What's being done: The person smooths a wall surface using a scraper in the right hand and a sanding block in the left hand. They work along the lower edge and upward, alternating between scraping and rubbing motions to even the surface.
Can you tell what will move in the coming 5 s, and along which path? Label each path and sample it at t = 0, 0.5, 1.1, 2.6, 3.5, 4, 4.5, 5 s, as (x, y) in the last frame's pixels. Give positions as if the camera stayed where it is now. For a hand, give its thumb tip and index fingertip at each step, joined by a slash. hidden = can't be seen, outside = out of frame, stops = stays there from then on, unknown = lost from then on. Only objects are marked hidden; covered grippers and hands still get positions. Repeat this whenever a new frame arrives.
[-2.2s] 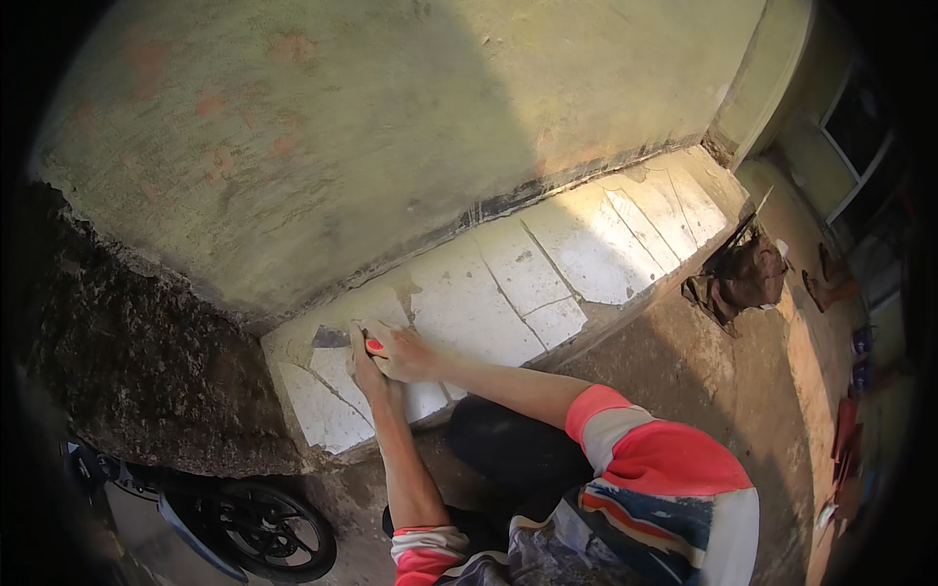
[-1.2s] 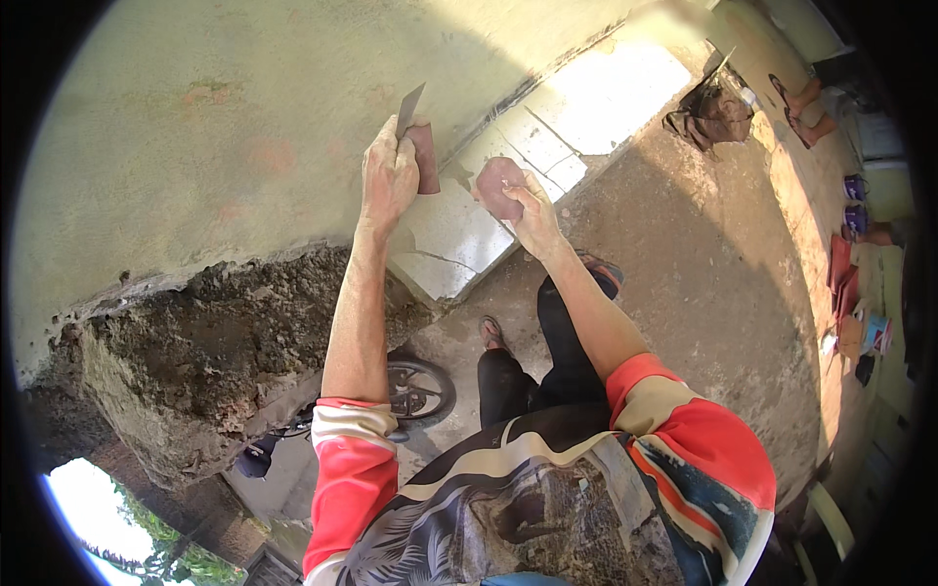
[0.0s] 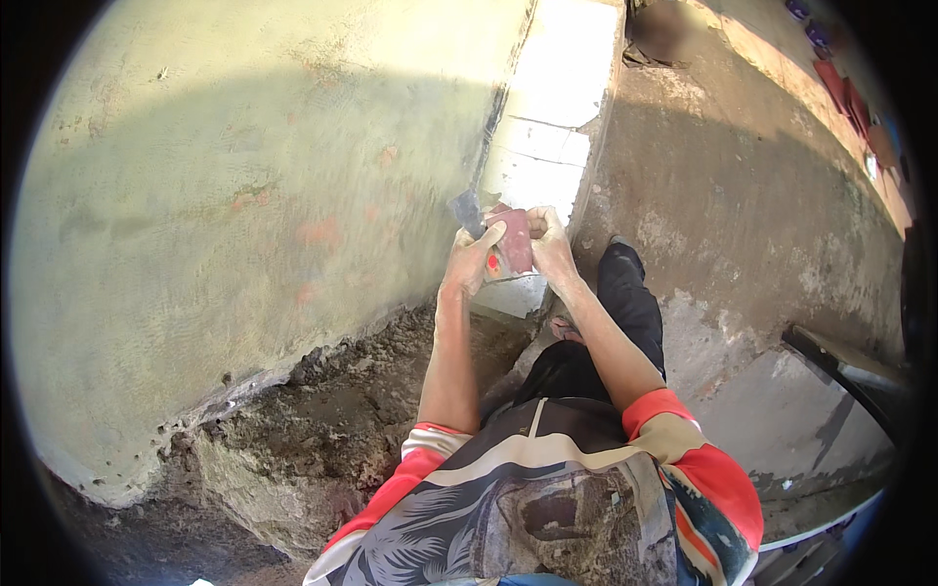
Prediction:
metal scraper with orange handle: (475, 229) (451, 195) (400, 177) (397, 168) stops
folded reddish sandpaper: (511, 239) (490, 202) (455, 165) (444, 150) (453, 213) (448, 193) (458, 185) (446, 181)
reddish sandpaper sheet: hidden hidden (411, 147) (374, 152) (379, 146) (383, 144) stops
left hand: (502, 218)/(502, 218) (454, 192)/(455, 172) (405, 163)/(417, 134) (381, 166)/(391, 139) (381, 164)/(387, 139) (383, 162)/(392, 135) stops
right hand: (511, 230)/(523, 219) (489, 200)/(492, 190) (441, 167)/(454, 155) (438, 156)/(448, 137) (447, 211)/(456, 197) (445, 197)/(455, 183) (439, 193)/(449, 180) (434, 190)/(444, 174)

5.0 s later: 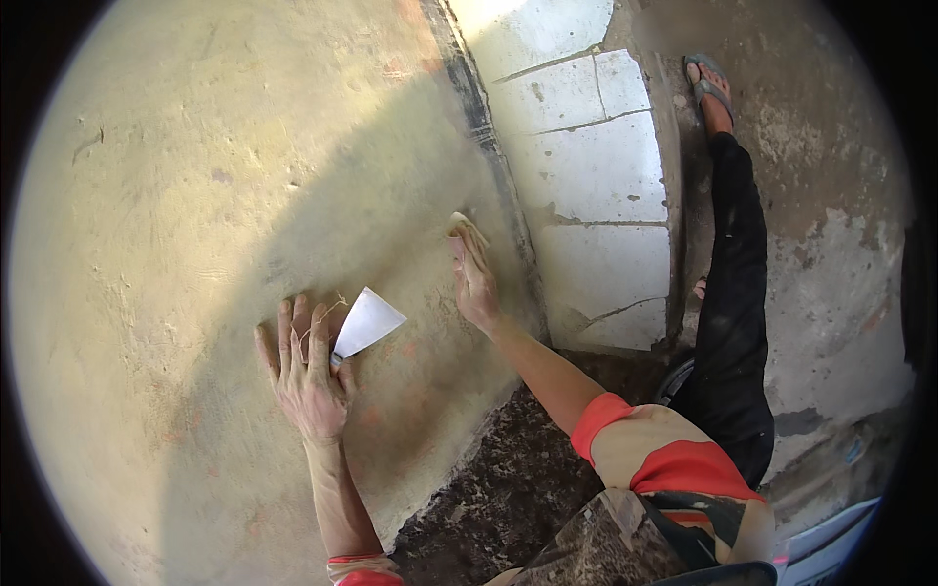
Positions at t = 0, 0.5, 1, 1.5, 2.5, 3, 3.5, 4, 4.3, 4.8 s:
metal scraper with orange handle: (350, 340) (351, 335) (350, 343) (352, 340) (352, 348) (350, 358) (353, 371) (357, 372) (358, 371) (361, 348)
folded reddish sandpaper: (466, 231) (467, 198) (416, 238) (465, 155) (429, 201) (458, 158) (488, 149) (483, 120) (442, 148) (417, 50)
reddish sandpaper sheet: (324, 322) (325, 319) (326, 325) (331, 322) (331, 330) (334, 335) (338, 347) (342, 347) (341, 350) (338, 328)
left hand: (338, 345)/(320, 309) (332, 343)/(323, 302) (333, 345)/(319, 309) (332, 351)/(319, 304) (332, 353)/(319, 310) (341, 352)/(317, 319) (337, 352)/(321, 331) (339, 356)/(324, 333) (340, 354)/(325, 328) (339, 350)/(328, 313)
right hand: (458, 254)/(458, 224) (444, 236)/(446, 206) (427, 249)/(425, 213) (432, 192)/(435, 156) (436, 217)/(433, 182) (447, 180)/(450, 148) (477, 162)/(481, 133) (472, 134)/(475, 107) (440, 157)/(436, 128) (392, 86)/(399, 62)

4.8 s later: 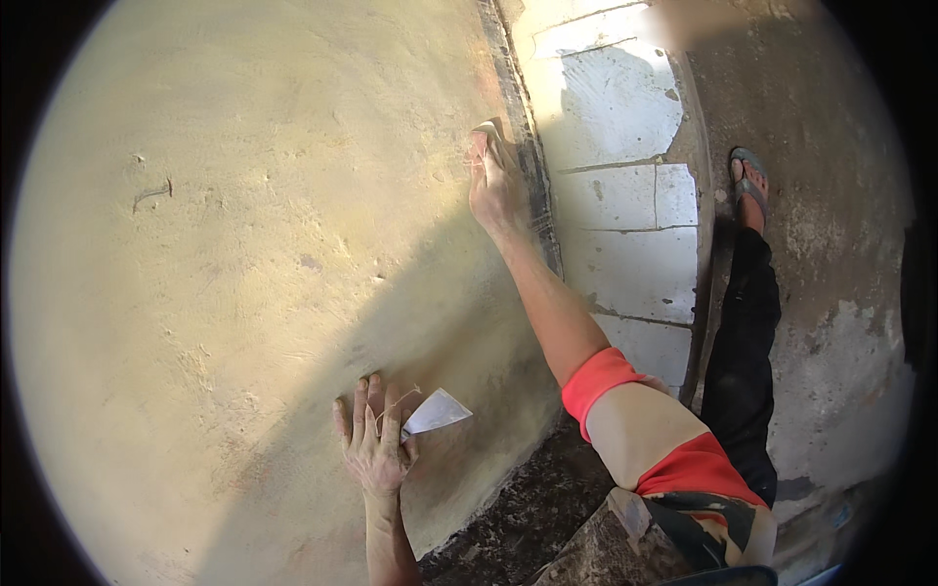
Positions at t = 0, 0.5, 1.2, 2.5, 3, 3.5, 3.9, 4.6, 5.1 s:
metal scraper with orange handle: (419, 422) (380, 326) (433, 177) (335, 149) (336, 92) (314, 134) (361, 22) outside outside
folded reddish sandpaper: (485, 139) (424, 216) (475, 154) (732, 161) (840, 94) (621, 56) (500, 62) (462, 89) (476, 61)
left hand: (399, 422)/(392, 390) (376, 324)/(354, 284) (421, 182)/(408, 148) (327, 171)/(298, 107) (321, 117)/(313, 89) (316, 142)/(310, 107) (380, 24)/(369, 20) outside outside
right hand: (460, 174)/(466, 148) (428, 239)/(416, 209) (483, 160)/(483, 132) (742, 151)/(741, 164) (837, 81)/(834, 88) (615, 53)/(615, 61) (499, 68)/(506, 55) (469, 103)/(462, 78) (458, 87)/(458, 64)

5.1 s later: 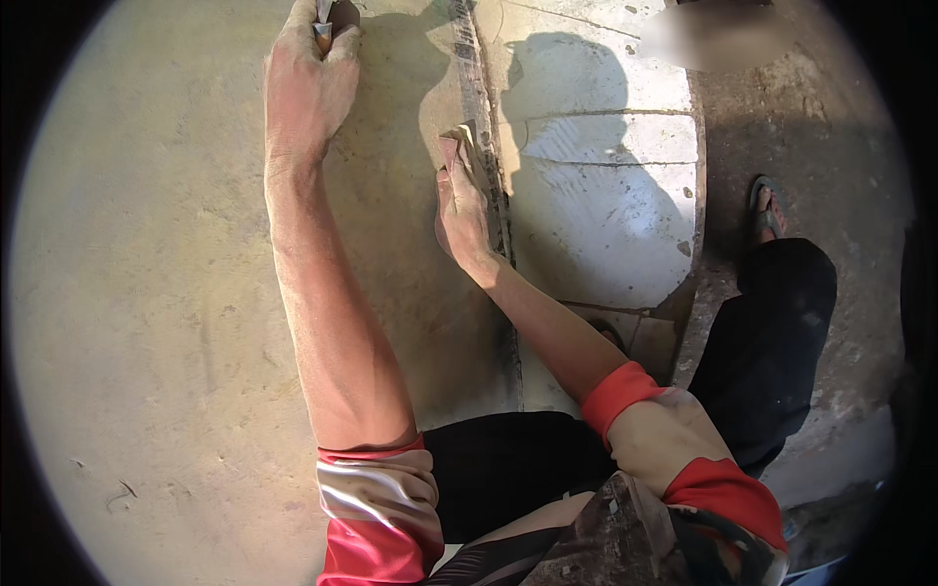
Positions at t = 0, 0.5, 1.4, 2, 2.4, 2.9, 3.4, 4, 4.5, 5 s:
metal scraper with orange handle: (324, 16) (333, 11) (387, 7) outside (312, 3) outside outside outside outside (254, 16)
folded reddish sandpaper: (457, 151) (397, 198) (442, 104) (441, 69) (415, 56) outside outside outside outside outside
reddish sandpaper sheet: hidden (352, 17) (373, 41) (387, 58) (376, 42) (371, 13) (380, 11) (388, 4) (364, 7) (335, 11)
left hand: (347, 26)/(337, 20) (359, 24)/(349, 22) (394, 28)/(378, 42) (360, 14)/(354, 12) (336, 11)/outside outside outside outside outside outside
right hand: (429, 189)/(432, 152) (408, 204)/(393, 165) (434, 116)/(438, 89) (433, 88)/(431, 58) (436, 59)/(427, 30) (420, 4)/(412, 1) outside/(394, 5) outside outside outside

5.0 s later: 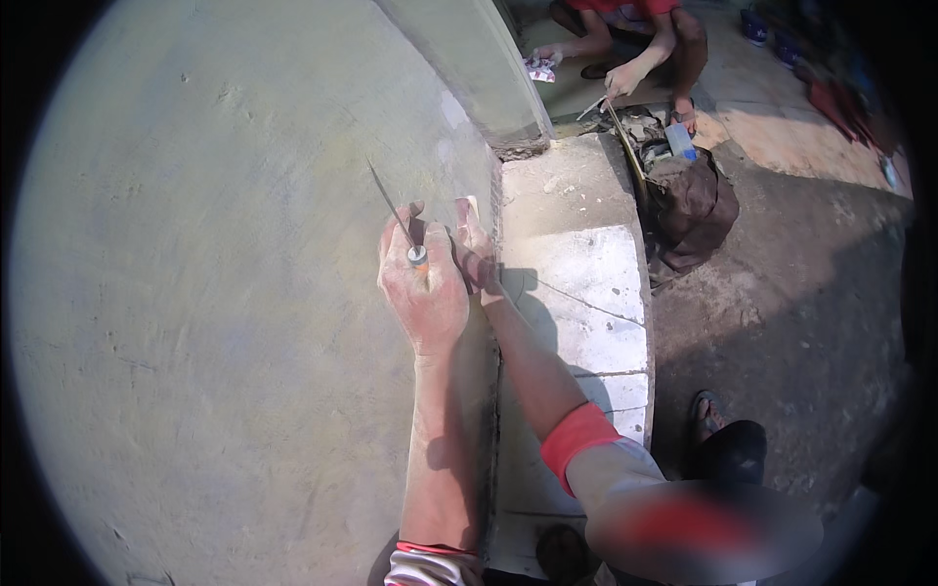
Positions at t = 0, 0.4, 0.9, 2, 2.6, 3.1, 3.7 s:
metal scraper with orange handle: (405, 230) (432, 226) (443, 216) (453, 219) (418, 214) (389, 214) (290, 211)
folded reddish sandpaper: (466, 215) hidden hidden hidden (490, 306) (455, 347) (477, 263)
reddish sandpaper sheet: (463, 268) (481, 263) (496, 265) (506, 277) (478, 266) (459, 257) (398, 241)
left hand: (454, 218)/(443, 199) (456, 233)/(443, 214) (464, 228)/(457, 216) (476, 231)/(474, 229) (447, 227)/(444, 219) (425, 216)/(430, 213) (348, 202)/(368, 180)
right hand: (480, 214)/(483, 196) (479, 309)/(482, 286) (496, 314)/(497, 296) (488, 371)/(483, 349) (477, 344)/(480, 316) (457, 374)/(457, 346) (453, 292)/(450, 271)

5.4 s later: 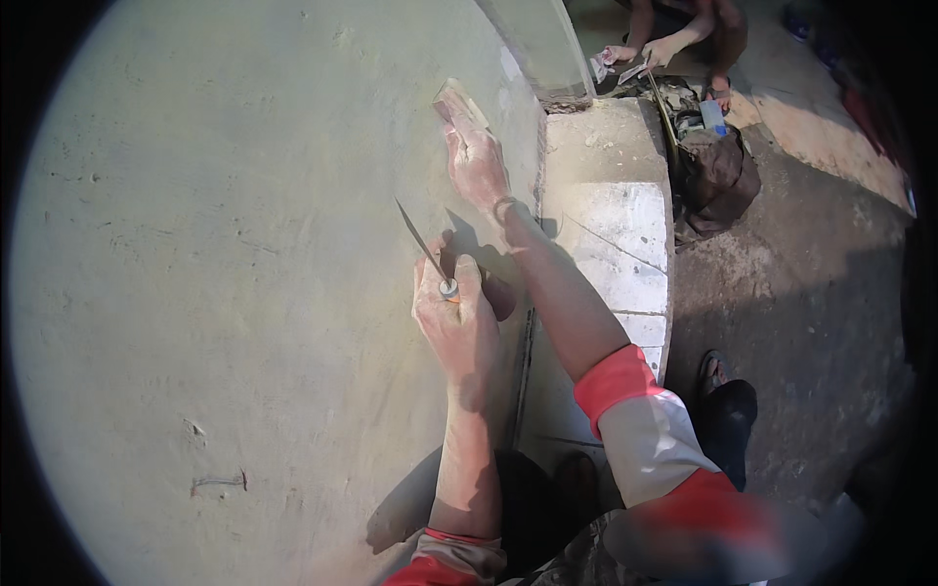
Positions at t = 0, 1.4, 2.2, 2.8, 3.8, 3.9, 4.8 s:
metal scraper with orange handle: (437, 268) (431, 268) (428, 274) (420, 282) (410, 298) (414, 295) (416, 292)
folded reddish sandpaper: (456, 105) (432, 83) (454, 127) (438, 161) (463, 179) (474, 154) (465, 176)
reddish sandpaper sheet: (491, 290) (491, 286) (491, 293) (484, 294) (479, 309) stops
left hand: (465, 266)/(452, 246) (460, 262)/(454, 240) (461, 271)/(452, 246) (452, 274)/(448, 246) (445, 286)/(436, 258) stops
right hand: (451, 129)/(446, 97) (435, 111)/(424, 81) (456, 153)/(449, 123) (438, 182)/(430, 149) (461, 193)/(458, 165) (474, 182)/(472, 156) (468, 160)/(469, 153)

